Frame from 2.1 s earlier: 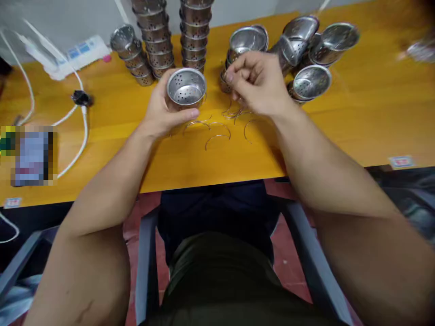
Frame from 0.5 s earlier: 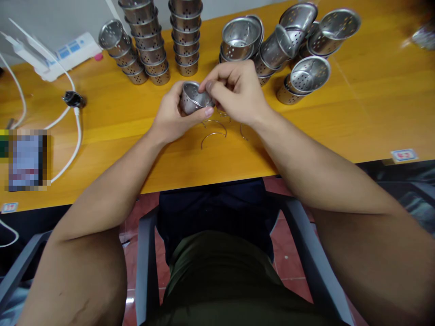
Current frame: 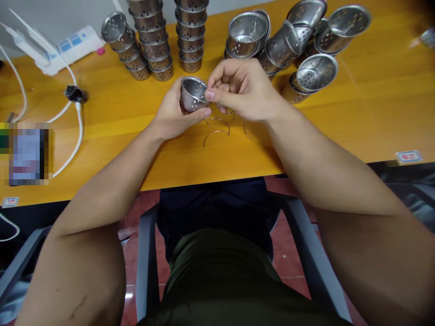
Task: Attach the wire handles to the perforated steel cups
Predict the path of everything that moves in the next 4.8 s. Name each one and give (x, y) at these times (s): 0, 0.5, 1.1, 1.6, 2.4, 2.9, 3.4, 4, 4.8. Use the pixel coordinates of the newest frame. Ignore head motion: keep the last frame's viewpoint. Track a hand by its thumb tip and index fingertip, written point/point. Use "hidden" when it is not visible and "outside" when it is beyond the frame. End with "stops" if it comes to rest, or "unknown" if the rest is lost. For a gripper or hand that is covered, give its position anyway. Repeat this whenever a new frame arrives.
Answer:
perforated steel cup: (194, 94) (193, 94) (191, 84) (211, 59) (250, 10) stops
perforated steel cup: (116, 30) (116, 30) (116, 30) (116, 30) (116, 32) (106, 29) (96, 26) (147, 76) (169, 71)
perforated steel cup: (126, 50) (126, 50) (126, 50) (126, 50) (127, 50) (123, 53) (119, 55) (155, 96) hidden
left hand: (209, 110)/(197, 88) (210, 113)/(197, 88) (208, 119)/(193, 72) (196, 99)/(184, 62) (130, 76)/(99, 34) unknown

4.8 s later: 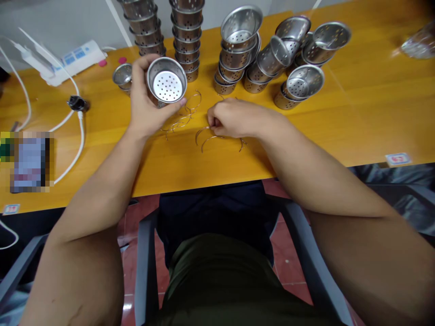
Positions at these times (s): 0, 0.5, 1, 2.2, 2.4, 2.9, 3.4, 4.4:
perforated steel cup: (167, 82) (186, 92) hidden (188, 98) (192, 100) (197, 105) (197, 105) (190, 103)
curved wire handle: (202, 131) (204, 131) (199, 130) (218, 100) (215, 78) (207, 94) (206, 92) (192, 109)
left hand: (181, 115)/(157, 63) (201, 113)/(183, 75) unknown
right hand: (215, 129)/(210, 131) (217, 133)/(216, 134) (209, 128)/(204, 132) (218, 103)/(226, 103) (212, 96)/(225, 96) (213, 104)/(222, 104) (211, 102)/(219, 106) (196, 111)/(200, 112)

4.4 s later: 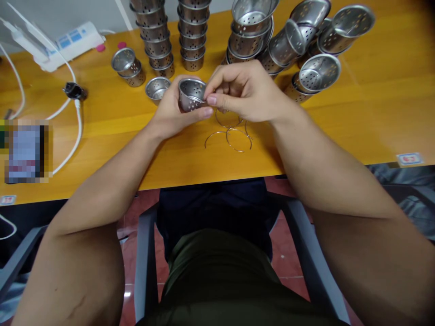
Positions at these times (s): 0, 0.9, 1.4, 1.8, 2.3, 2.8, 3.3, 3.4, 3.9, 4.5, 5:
perforated steel cup: (194, 94) (194, 95) (192, 93) (191, 91) (198, 79) (205, 67) (197, 119) stops
perforated steel cup: (158, 90) (158, 90) (158, 90) (158, 90) (158, 90) (158, 87) (167, 83) (168, 83) (171, 80) (168, 72) (169, 72)
curved wire handle: hidden hidden hidden hidden hidden hidden hidden hidden hidden (213, 135) (227, 85)
left hand: (208, 114)/(196, 87) (208, 108)/(199, 84) (209, 105)/(197, 80) (207, 107)/(191, 75) (204, 105)/(193, 75) (172, 101)/(147, 71) (170, 109)/(153, 59) (174, 111)/(154, 60) (185, 105)/(158, 56) (192, 87)/(169, 41) (186, 95)/(162, 54)
right hand: (200, 102)/(204, 103) (192, 110)/(210, 105) (190, 105)/(199, 98) (199, 110)/(197, 108) (204, 92)/(208, 90) (210, 86)/(220, 82) (208, 132)/(204, 126) (213, 127)/(209, 120) (223, 136)/(225, 140) (221, 143)/(223, 142) (217, 85)/(231, 89)

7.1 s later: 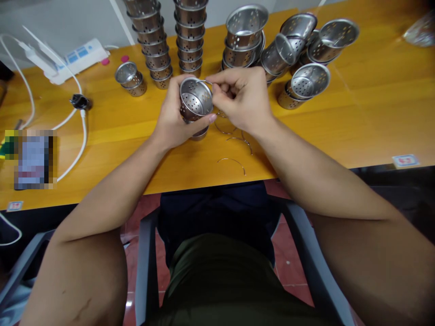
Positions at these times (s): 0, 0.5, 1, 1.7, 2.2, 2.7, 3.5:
perforated steel cup: (196, 99) (201, 104) (200, 104) (194, 103) (192, 101) (187, 97) (195, 101)
curved wire handle: (205, 82) (204, 93) (199, 110) (195, 108) (193, 108) (190, 108) hidden
left hand: (217, 114)/(193, 83) (219, 120)/(199, 87) (215, 120)/(201, 91) (207, 117)/(198, 87) (206, 115)/(199, 79) (204, 108)/(191, 74) (199, 143)/(195, 84)
right hand: (196, 96)/(201, 91) (194, 93)/(204, 95) (191, 91)/(203, 99) (192, 114)/(207, 102) (188, 113)/(204, 95) (194, 116)/(196, 111) (203, 116)/(207, 112)

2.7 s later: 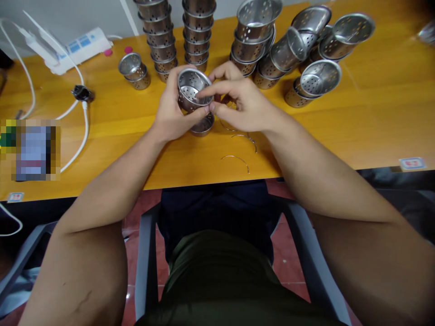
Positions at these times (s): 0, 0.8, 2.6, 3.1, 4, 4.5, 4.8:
perforated steel cup: (202, 126) (199, 123) (350, 95) (341, 93) stops
perforated steel cup: (194, 90) (204, 93) (382, 81) (369, 77) stops
perforated steel cup: (131, 67) (131, 67) (131, 67) (134, 69) (139, 77) stops
perforated steel cup: (141, 82) (141, 82) (141, 82) (145, 84) (151, 92) (154, 92) (154, 94)
curved wire handle: (237, 158) (237, 158) (237, 158) (237, 158) (241, 160) (223, 151) (221, 149)
left hand: (209, 103)/(197, 68) (202, 139)/(200, 78) (180, 77)/(172, 69) (156, 81)/(112, 55) (158, 85)/(129, 73) (165, 86)/(132, 74) unknown
right hand: (199, 111)/(201, 106) (208, 111)/(213, 107) (340, 78)/(356, 94) unknown

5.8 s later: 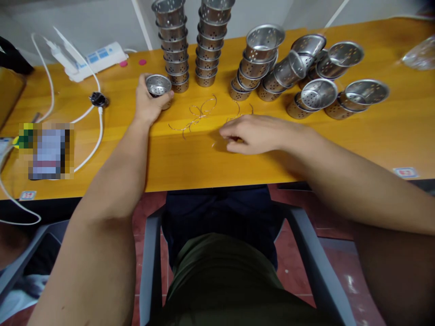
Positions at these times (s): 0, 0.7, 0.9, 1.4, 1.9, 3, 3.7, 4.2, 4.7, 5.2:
perforated steel cup: (158, 87) (175, 81) (182, 85) (197, 94) (198, 98) (203, 101) (201, 103) stops
curved wire handle: (216, 141) (223, 86) (227, 71) (227, 66) (208, 86) (213, 88) (203, 106) (206, 110) (204, 108) (204, 107)
left hand: (178, 96)/(154, 79) (215, 95)/(189, 62) unknown
right hand: (227, 143)/(231, 147) (218, 66)/(218, 82) (219, 73)/(218, 81) (224, 72)/(226, 73) (203, 94)/(208, 94) (202, 95)/(208, 93) (203, 108)/(209, 106) (215, 112)/(215, 108) (207, 113)/(213, 108) (200, 112)/(214, 106)

